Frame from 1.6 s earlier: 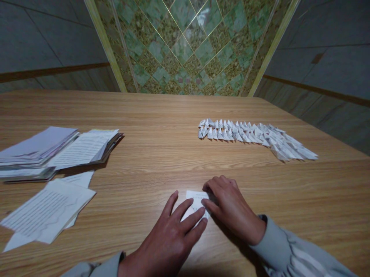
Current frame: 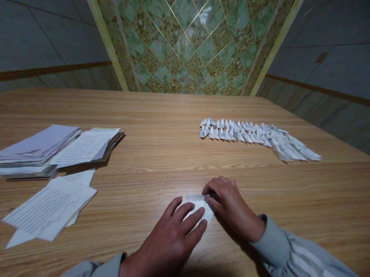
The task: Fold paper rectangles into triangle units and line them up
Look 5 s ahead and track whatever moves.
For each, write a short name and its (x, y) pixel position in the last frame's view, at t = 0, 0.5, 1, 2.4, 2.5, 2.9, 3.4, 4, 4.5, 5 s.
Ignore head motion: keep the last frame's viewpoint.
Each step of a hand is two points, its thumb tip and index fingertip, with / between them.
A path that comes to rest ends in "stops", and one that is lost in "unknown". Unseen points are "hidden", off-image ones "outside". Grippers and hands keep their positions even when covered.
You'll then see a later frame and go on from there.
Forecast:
left hand: (198, 233)/(207, 224) (197, 232)/(207, 223) (199, 234)/(208, 224) (194, 214)/(199, 207) (194, 215)/(198, 207) (184, 216)/(190, 210) (185, 211)/(182, 214) (185, 203)/(185, 201) (192, 205)/(196, 200) (187, 202)/(192, 201)
right hand: (207, 199)/(205, 198) (204, 196)/(204, 200) (205, 200)/(205, 202) (201, 210)/(202, 213) (202, 212)/(201, 215) (213, 217)/(209, 218) (213, 212)/(215, 217) (203, 205)/(202, 194) (201, 202)/(204, 205) (204, 194)/(207, 201)

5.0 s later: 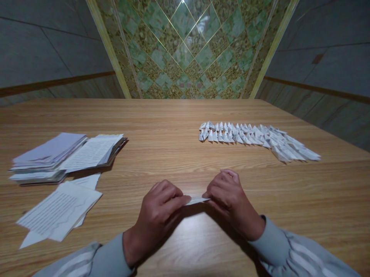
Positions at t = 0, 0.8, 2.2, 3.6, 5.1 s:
left hand: (187, 202)/(192, 201) (191, 209)/(188, 213) (186, 205)/(185, 200) (176, 214)/(181, 214) (190, 194)/(192, 201)
right hand: (203, 195)/(206, 202) (204, 204)/(209, 208) (208, 202)/(215, 202) (204, 201)/(202, 200) (197, 200)/(196, 201)

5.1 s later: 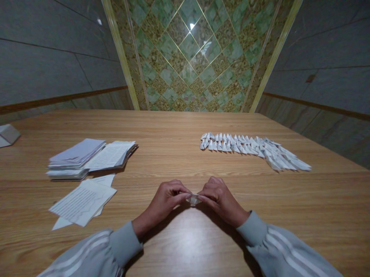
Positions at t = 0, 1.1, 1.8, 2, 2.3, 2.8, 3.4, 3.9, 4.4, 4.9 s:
small folded printed paper: (194, 199) (194, 194) (197, 192) (197, 193) (197, 194) (198, 193) (198, 196) (192, 203) (192, 204) (194, 210)
left hand: (191, 194)/(192, 200) (185, 186)/(187, 188) (203, 194)/(197, 196) (200, 192)/(195, 194) (199, 192)/(195, 194) (199, 197)/(197, 194) (198, 199)/(200, 188) (194, 200)/(191, 197) (193, 200)/(193, 199) (199, 206)/(199, 208)
right hand: (196, 198)/(196, 202) (198, 197)/(195, 201) (199, 203)/(191, 183) (197, 199)/(195, 181) (197, 198)/(195, 180) (202, 196)/(198, 183) (201, 201)/(194, 188) (199, 202)/(193, 197) (203, 205)/(196, 195) (198, 196)/(198, 199)

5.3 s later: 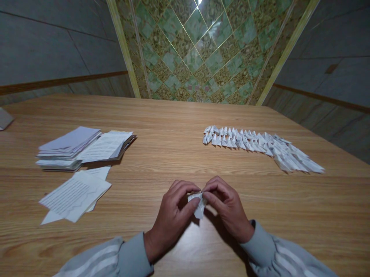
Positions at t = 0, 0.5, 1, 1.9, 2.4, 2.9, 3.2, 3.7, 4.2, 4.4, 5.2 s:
small folded printed paper: (198, 204) (200, 204) (202, 202) (205, 197) (203, 191) (205, 195) (203, 194) (202, 199) stops
left hand: (198, 197)/(201, 194) (199, 196)/(201, 204) (197, 194)/(197, 201) (205, 200)/(198, 200) (201, 197)/(197, 198) (198, 197)/(198, 198) (200, 199)/(195, 185) (200, 203)/(202, 185) (200, 202)/(204, 202) (200, 201)/(205, 196) (203, 205)/(211, 198)
right hand: (204, 192)/(204, 197) (203, 192)/(203, 199) (205, 189)/(207, 197) (207, 188)/(210, 196) (200, 198)/(200, 198) (200, 197)/(201, 185) (204, 192)/(202, 196) (200, 199)/(201, 201) stops

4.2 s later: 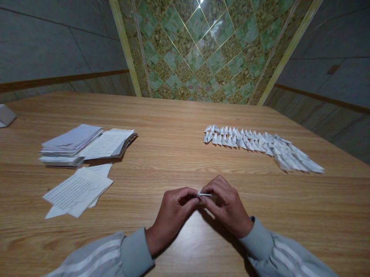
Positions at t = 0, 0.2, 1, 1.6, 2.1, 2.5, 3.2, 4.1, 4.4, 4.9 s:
small folded printed paper: (203, 196) (203, 196) (204, 197) (205, 199) (206, 201) (206, 201) (206, 204) (203, 195) (201, 192) (201, 191)
left hand: (200, 200)/(204, 199) (200, 199)/(205, 194) (203, 202)/(211, 196) (204, 204)/(213, 204) (204, 202)/(210, 204) (204, 200)/(209, 205) (202, 202)/(206, 209) (202, 195)/(202, 203) (200, 193)/(201, 196) (196, 194)/(199, 193)
right hand: (201, 196)/(201, 198) (200, 196)/(199, 197) (200, 196)/(200, 199) (203, 197)/(204, 201) (202, 194)/(205, 190) (203, 194)/(205, 200) (205, 189)/(206, 198) (206, 187)/(207, 195) (209, 186)/(211, 195) (205, 195)/(203, 192)

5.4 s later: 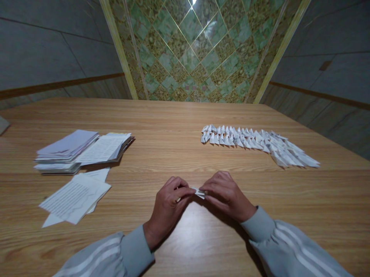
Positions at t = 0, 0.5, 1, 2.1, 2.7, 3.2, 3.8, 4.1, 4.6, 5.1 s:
left hand: (195, 194)/(198, 193) (195, 207)/(191, 203) (190, 199)/(189, 202) (188, 195)/(188, 197) (195, 197)/(199, 195) (195, 207)/(200, 202) (184, 208)/(194, 200) (187, 206)/(195, 200) (186, 208)/(195, 200) (198, 196)/(204, 187)
right hand: (203, 195)/(199, 193) (201, 199)/(201, 201) (199, 197)/(203, 198) (201, 192)/(205, 195) (204, 193)/(206, 191) (205, 205)/(201, 206) (209, 205)/(206, 208) (204, 203)/(202, 204) (203, 206)/(199, 205) (204, 201)/(199, 202)

